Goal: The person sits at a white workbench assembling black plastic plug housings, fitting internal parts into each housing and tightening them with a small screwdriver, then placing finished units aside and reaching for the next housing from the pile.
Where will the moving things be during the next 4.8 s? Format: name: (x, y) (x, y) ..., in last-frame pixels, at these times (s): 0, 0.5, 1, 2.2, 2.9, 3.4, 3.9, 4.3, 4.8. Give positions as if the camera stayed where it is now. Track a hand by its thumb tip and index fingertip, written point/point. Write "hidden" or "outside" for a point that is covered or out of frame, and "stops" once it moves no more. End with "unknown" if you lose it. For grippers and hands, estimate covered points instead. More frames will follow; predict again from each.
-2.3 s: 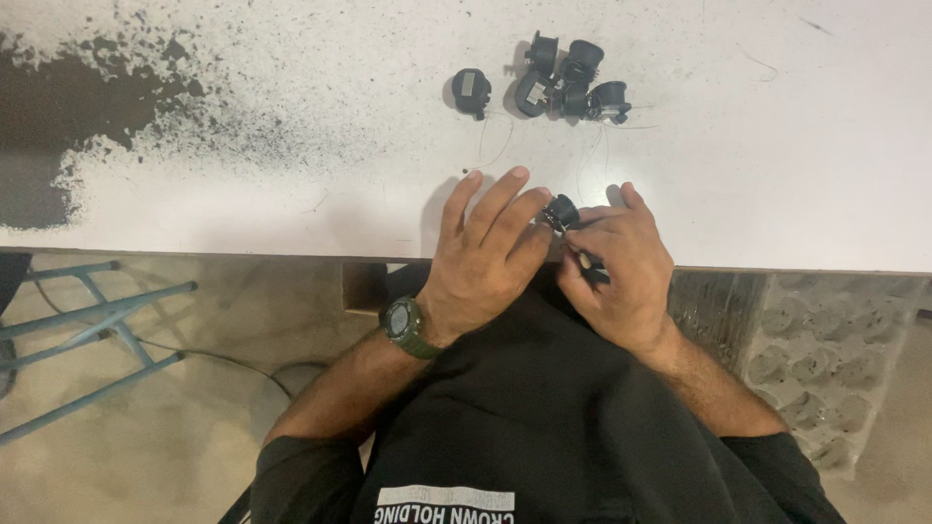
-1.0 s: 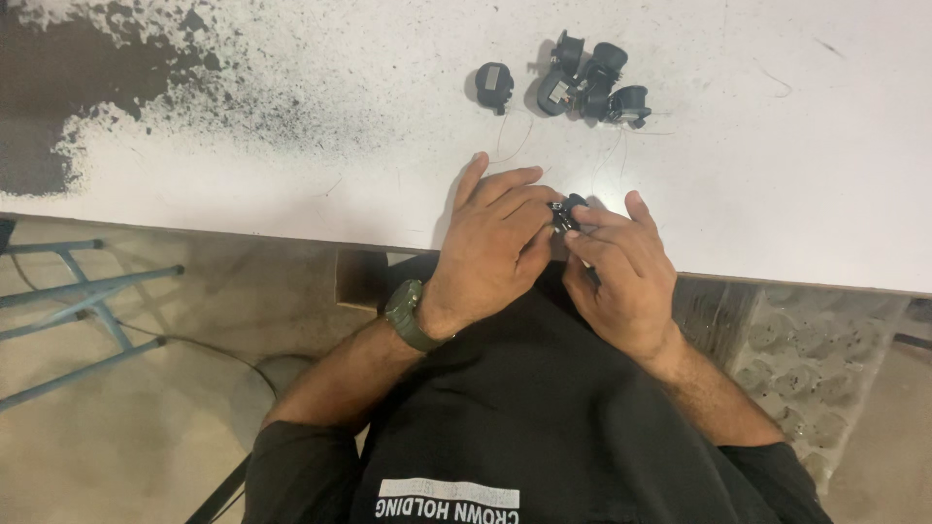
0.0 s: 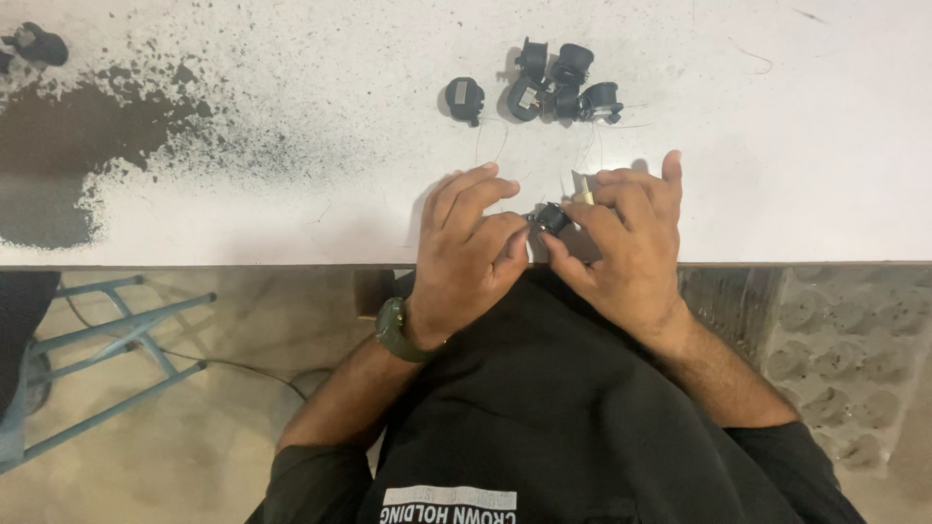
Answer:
small blade tool with taped handle: (584, 191) (583, 192) (590, 187) (591, 252) (731, 159) (599, 189) (613, 193) (597, 260) (593, 265)
black plastic spool-shaped housing: (550, 218) (551, 220) (560, 219) (582, 223) (797, 81) stops
black plastic spool-shaped housing: (600, 102) (600, 102) (600, 102) (600, 102) (579, 178) (566, 223) stops
left hand: (521, 233)/(517, 225) (526, 235)/(523, 231) (530, 229)/(522, 218) (565, 244)/(553, 237) (602, 148)/(622, 140) (541, 237)/(550, 208) (559, 240)/(555, 230) (548, 241)/(547, 231) (552, 244)/(552, 233)
right hand: (553, 240)/(566, 208) (551, 241)/(569, 213) (561, 239)/(574, 209) (594, 253)/(594, 247) (726, 184)/(705, 178) (562, 245)/(575, 205) (572, 239)/(590, 207) (587, 259)/(607, 240) (579, 255)/(587, 246)

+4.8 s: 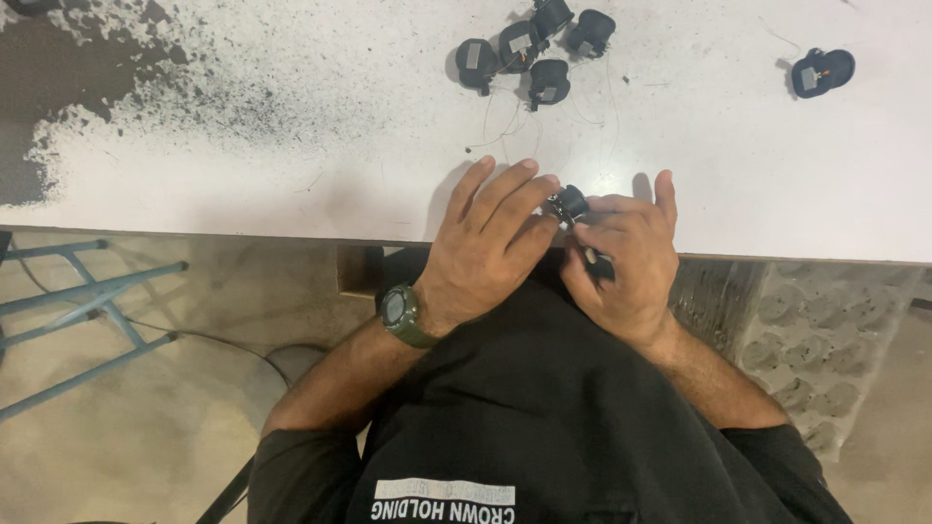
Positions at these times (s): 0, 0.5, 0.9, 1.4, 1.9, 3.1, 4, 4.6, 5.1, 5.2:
small blade tool with taped handle: (588, 253) (584, 253) (577, 243) (575, 228) (605, 172) (595, 185) (586, 253) (629, 209) (665, 180) (658, 182)
black plastic spool-shaped housing: (568, 204) (565, 203) (565, 199) (563, 198) (570, 197) (566, 211) (578, 209) (621, 175) (750, 102) (750, 102)
black plastic spool-shaped housing: (548, 82) (548, 82) (548, 82) (548, 82) (548, 82) (548, 82) (548, 82) (548, 82) (535, 86) (542, 118)
left hand: (548, 228)/(549, 217) (548, 223)/(544, 212) (547, 221)/(547, 209) (521, 214)/(516, 205) (540, 204)/(541, 192) (541, 215)/(538, 213) (555, 221)/(548, 215) (565, 177)/(559, 149) (537, 116)/(566, 79) (538, 150)/(570, 119)
right hand: (574, 242)/(584, 233) (574, 239)/(581, 236) (574, 235)/(579, 240) (578, 238)/(568, 235) (570, 223)/(585, 188) (565, 239)/(579, 205) (573, 247)/(591, 243) (626, 217)/(638, 204) (660, 206)/(655, 195) (650, 211)/(638, 199)

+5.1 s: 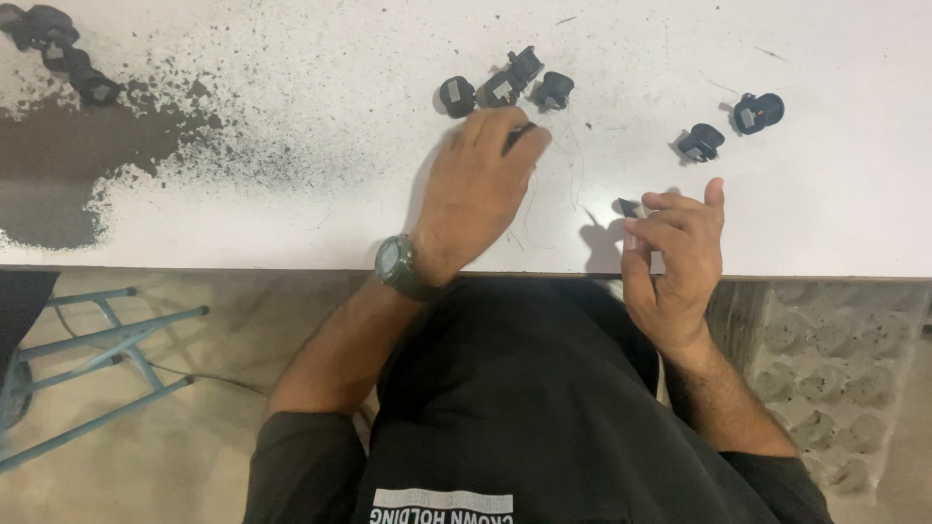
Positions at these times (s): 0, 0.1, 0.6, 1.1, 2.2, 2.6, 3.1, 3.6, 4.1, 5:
small blade tool with taped handle: (638, 211) (632, 213) (583, 205) (586, 210) (576, 282) (567, 278) (561, 264) (580, 207) (581, 216) (581, 215)
black plastic spool-shaped housing: (515, 137) (523, 163) (561, 238) (556, 233) (554, 235) (552, 233) (550, 233) (544, 231) (551, 239) (548, 238)
left hand: (520, 161)/(542, 130) (522, 190)/(547, 162) (533, 264)/(564, 220) (538, 257)/(540, 239) (544, 254)/(542, 246) (533, 254)/(531, 248) (526, 254)/(529, 247) (523, 242)/(522, 224) (526, 256)/(524, 247) (523, 246)/(511, 241)
right hand: (637, 235)/(629, 225) (629, 240)/(615, 229) (567, 260)/(569, 218) (558, 255)/(573, 225) (563, 270)/(569, 266) (562, 279)/(567, 278) (562, 262)/(557, 263) (555, 253)/(566, 223) (550, 260)/(568, 235) (559, 264)/(569, 232)

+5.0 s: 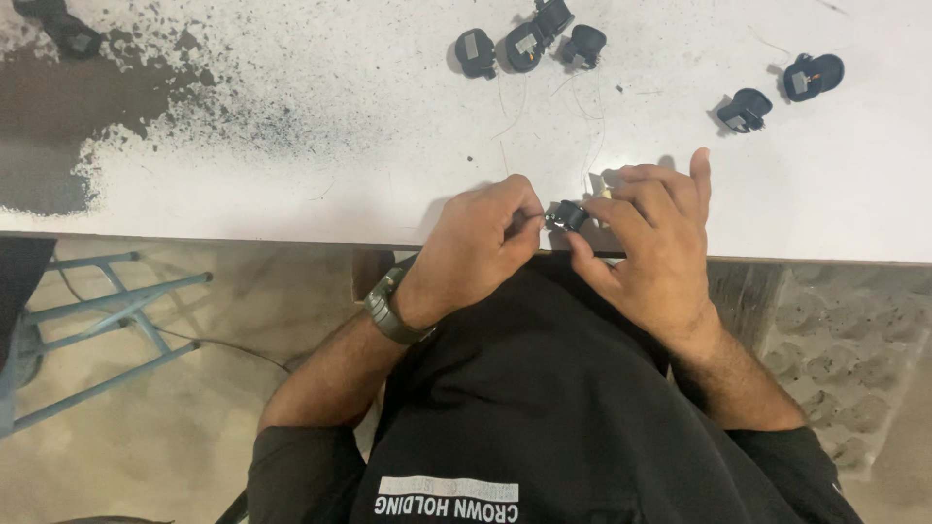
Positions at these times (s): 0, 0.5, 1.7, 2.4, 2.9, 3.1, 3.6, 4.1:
small blade tool with taped handle: (604, 191) (598, 262) (670, 160) (630, 162) (618, 167) (617, 167) (615, 167) (612, 231)
black plastic spool-shaped housing: (568, 215) (579, 214) (732, 120) stops
black plastic spool-shaped housing: (582, 47) (582, 47) (586, 180) (592, 193) (581, 194) stops
black plastic spool-shaped housing: (475, 52) (475, 52) (475, 52) (470, 34) stops
left hand: (542, 224)/(529, 218) (562, 230)/(545, 223) (566, 196)/(593, 158) (497, 152)/(524, 105) (594, 249)/(562, 204) (593, 241)/(562, 207) (558, 218)/(550, 209) (566, 215)/(562, 202)
right hand: (577, 242)/(590, 209) (586, 249)/(598, 245) (644, 207)/(643, 181) (591, 235)/(608, 187) (590, 190)/(607, 190) (589, 196)/(610, 196) (588, 192)/(611, 191) (596, 232)/(626, 214)

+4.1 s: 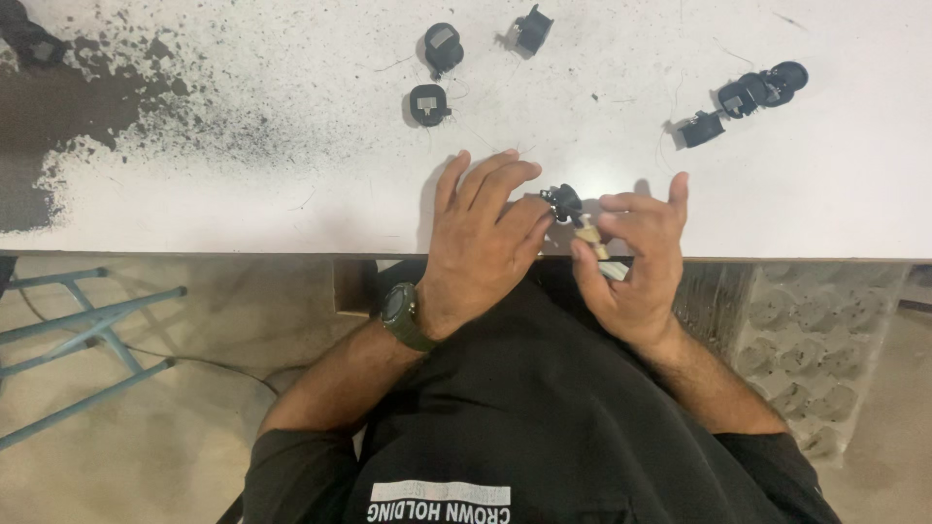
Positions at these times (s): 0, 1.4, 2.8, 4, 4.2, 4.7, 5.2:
small blade tool with taped handle: (591, 237) (573, 249) (578, 185) (573, 244) (590, 232) (697, 134) (593, 179)
black plastic spool-shaped housing: (564, 204) (557, 205) (555, 211) (560, 215) (577, 200) (695, 106) (691, 114)
black plastic spool-shaped housing: (428, 103) (428, 103) (428, 103) (428, 103) (428, 103) (429, 90) (546, 197)
left hand: (546, 223)/(542, 210) (536, 222)/(536, 213) (540, 229)/(542, 215) (537, 231)/(530, 228) (544, 244)/(539, 236) (411, 118)/(463, 82) (561, 222)/(539, 191)
right hand: (576, 239)/(604, 221) (568, 239)/(571, 243) (554, 233)/(568, 200) (568, 242)/(573, 239) (587, 226)/(589, 219) (692, 139)/(700, 129) (573, 240)/(580, 197)

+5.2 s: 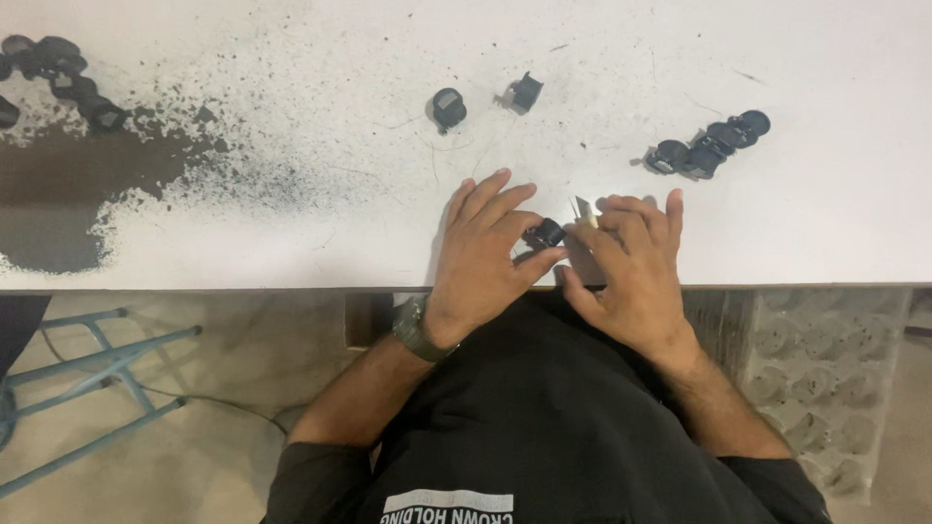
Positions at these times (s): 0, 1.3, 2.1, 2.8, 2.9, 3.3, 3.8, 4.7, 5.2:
small blade tool with taped handle: (587, 217) (575, 285) (574, 290) (570, 274) (570, 275) (580, 265) (574, 223) (572, 231) (577, 231)
black plastic spool-shaped housing: (545, 234) (558, 247) (557, 247) (557, 243) (558, 244) (553, 238) (555, 248) stops
left hand: (559, 256)/(538, 229) (539, 267)/(543, 252) (545, 262)/(546, 252) (540, 260)/(541, 250) (540, 260)/(543, 249) (529, 257)/(523, 239) (549, 241)/(541, 236) (527, 251)/(523, 243) (524, 257)/(520, 251)
right hand: (572, 273)/(576, 233) (568, 284)/(580, 277) (561, 281)/(571, 274) (569, 274)/(572, 277) (570, 273)/(571, 274) (576, 274)/(572, 277) (550, 266)/(564, 240) (548, 276)/(563, 246) (558, 274)/(568, 247)

